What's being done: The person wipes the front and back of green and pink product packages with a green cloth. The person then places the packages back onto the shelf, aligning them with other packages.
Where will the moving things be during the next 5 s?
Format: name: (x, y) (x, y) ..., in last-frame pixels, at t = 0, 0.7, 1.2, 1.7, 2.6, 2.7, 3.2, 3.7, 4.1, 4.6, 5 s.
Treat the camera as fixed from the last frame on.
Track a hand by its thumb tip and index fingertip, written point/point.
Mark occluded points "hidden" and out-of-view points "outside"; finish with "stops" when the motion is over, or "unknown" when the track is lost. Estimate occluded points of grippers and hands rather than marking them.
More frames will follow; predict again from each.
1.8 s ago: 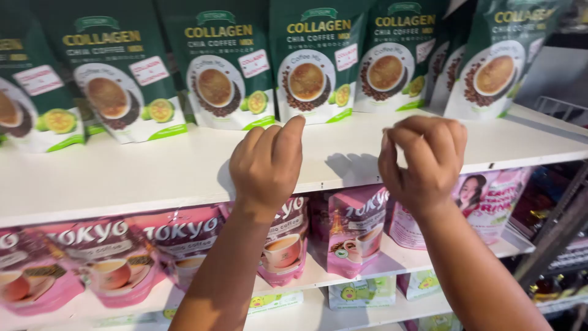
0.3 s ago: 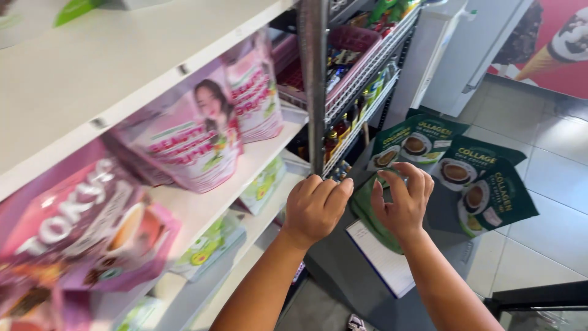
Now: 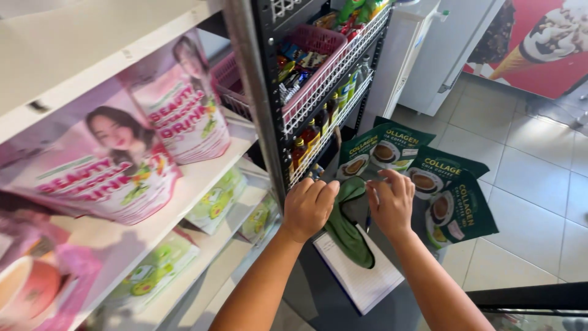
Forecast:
green cloth: (347, 221) (347, 221) (345, 203) (367, 203) (381, 186) (382, 173) (324, 180) (323, 189) (339, 172) (356, 162) (340, 200)
green collagen coffee pouch: (356, 156) (356, 156) (356, 156) (356, 156) (354, 153) (349, 157) (305, 183) (302, 194) (319, 211) (328, 199) (312, 178)
left hand: (333, 187)/(336, 184) (326, 216)/(326, 205) (328, 249)/(320, 229) (325, 228)/(316, 214) (347, 152)/(343, 157) (342, 157)/(341, 159) (307, 192)/(315, 186) (308, 200)/(314, 193) (290, 195)/(299, 186) (336, 223)/(333, 213) (321, 207)/(320, 199)
right hand: (369, 186)/(373, 183) (365, 209)/(370, 209) (348, 224)/(352, 203) (373, 188)/(374, 186) (396, 187)/(397, 166) (399, 175)/(406, 159) (318, 201)/(331, 183) (317, 193)/(331, 180) (331, 173)/(335, 153) (350, 158)/(358, 150) (332, 208)/(347, 192)

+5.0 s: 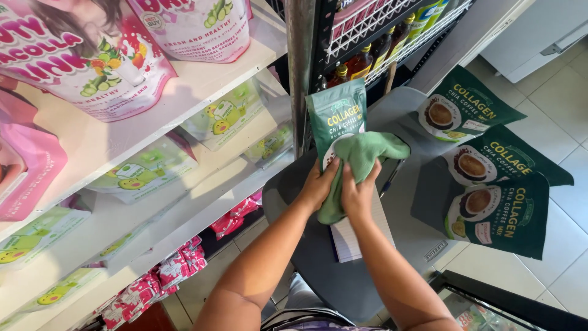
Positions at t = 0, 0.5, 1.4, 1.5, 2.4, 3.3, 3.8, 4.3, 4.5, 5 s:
green cloth: (360, 161) (394, 168) (373, 163) (377, 154) (395, 129) (387, 148) (404, 159) (394, 158) (381, 171) (407, 171)
green collagen coffee pouch: (338, 124) (356, 141) (351, 133) (353, 140) (355, 170) (353, 105) (368, 127) (361, 125) (355, 119) (387, 114)
left hand: (335, 160)/(339, 151) (331, 152)/(337, 151) (336, 143)/(352, 145) (344, 148)/(360, 146) (353, 145)/(365, 152) (356, 145)/(358, 138) (358, 154)/(363, 140) (343, 154)/(347, 141) (343, 146)/(344, 134) (392, 171)/(366, 122)
right hand: (348, 166)/(372, 154) (390, 160)/(384, 147) (366, 169)/(392, 143) (370, 151)/(398, 132) (381, 125)/(419, 113) (369, 150)/(402, 137) (405, 150)/(406, 138) (391, 144)/(406, 139) (372, 170)/(398, 153) (348, 178)/(386, 140)

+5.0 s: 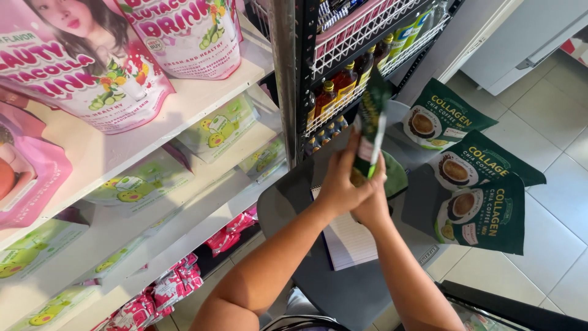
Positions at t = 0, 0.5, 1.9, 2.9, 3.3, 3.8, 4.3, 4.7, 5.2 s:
green collagen coffee pouch: (371, 124) (393, 107) hidden outside hidden hidden hidden hidden hidden
left hand: (379, 178)/(352, 133) (351, 162)/(335, 117) outside outside outside outside outside outside (12, 132)/outside
right hand: (339, 187)/(373, 149) (387, 182)/(386, 155) outside outside outside outside outside outside (50, 18)/outside

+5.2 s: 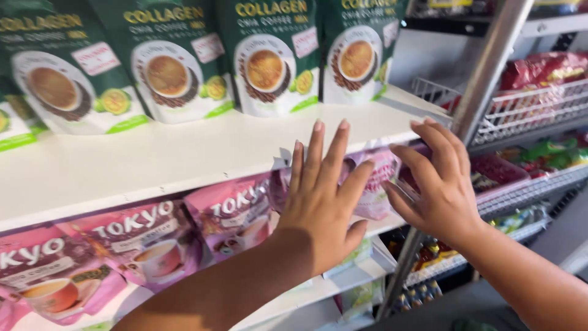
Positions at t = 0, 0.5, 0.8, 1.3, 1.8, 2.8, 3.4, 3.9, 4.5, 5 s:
green cloth: hidden outside outside outside outside outside (485, 298) (469, 300) (449, 301) (443, 289)
green collagen coffee pouch: hidden (581, 313) (581, 313) (581, 313) (578, 308) (538, 284) (473, 287) (489, 270) (470, 267) (434, 303)
left hand: (365, 223)/(367, 165) (452, 315)/(471, 276) outside/(497, 315) (494, 328)/(497, 307) (523, 300)/(510, 260) (487, 280)/(474, 276) (452, 302)/(453, 300) (450, 302)/(452, 308) (429, 303)/(437, 305) (399, 297)/(407, 303)
right hand: (386, 184)/(393, 148) (503, 283)/(512, 272) (501, 323)/(512, 321) outside outside outside (472, 315)/(492, 310) (463, 318)/(480, 307) (444, 318)/(462, 307) (439, 294)/(442, 277)

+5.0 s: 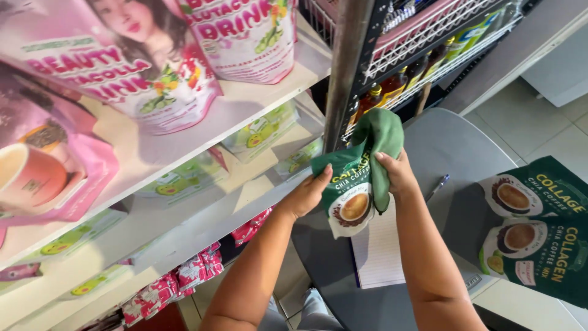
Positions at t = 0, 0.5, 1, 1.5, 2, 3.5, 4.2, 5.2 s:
green cloth: (381, 147) (397, 134) (338, 178) (414, 173) (399, 181) (375, 160) (380, 167) (361, 200)
green collagen coffee pouch: (347, 188) (341, 167) (329, 139) (370, 168) (358, 157) (347, 175) (323, 182) (297, 155)
left hand: (330, 167)/(342, 168) (338, 209)/(337, 184) (315, 182)/(320, 172) (337, 173)/(350, 173) (349, 150)/(339, 140) (343, 175)/(353, 164) (298, 181)/(315, 169) (312, 181)/(308, 168)
right hand: (378, 151)/(385, 130) (389, 129)/(395, 118) (329, 181)/(361, 160) (406, 167)/(392, 157) (392, 193)/(410, 174) (365, 161)/(380, 149) (373, 163)/(374, 154) (372, 177)/(357, 173)

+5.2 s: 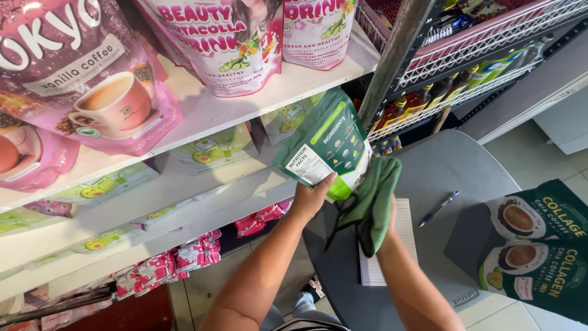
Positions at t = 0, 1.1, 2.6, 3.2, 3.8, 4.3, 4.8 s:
green cloth: (372, 202) (394, 188) (405, 224) (405, 224) hidden hidden hidden
green collagen coffee pouch: (326, 147) (329, 141) (451, 58) outside hidden outside outside
left hand: (332, 176)/(329, 164) (336, 171)/(335, 163) (381, 149)/(370, 90) (288, 30)/outside outside outside outside
right hand: (386, 182)/(371, 177) (398, 174)/(399, 167) (444, 150)/(466, 107) outside outside outside outside

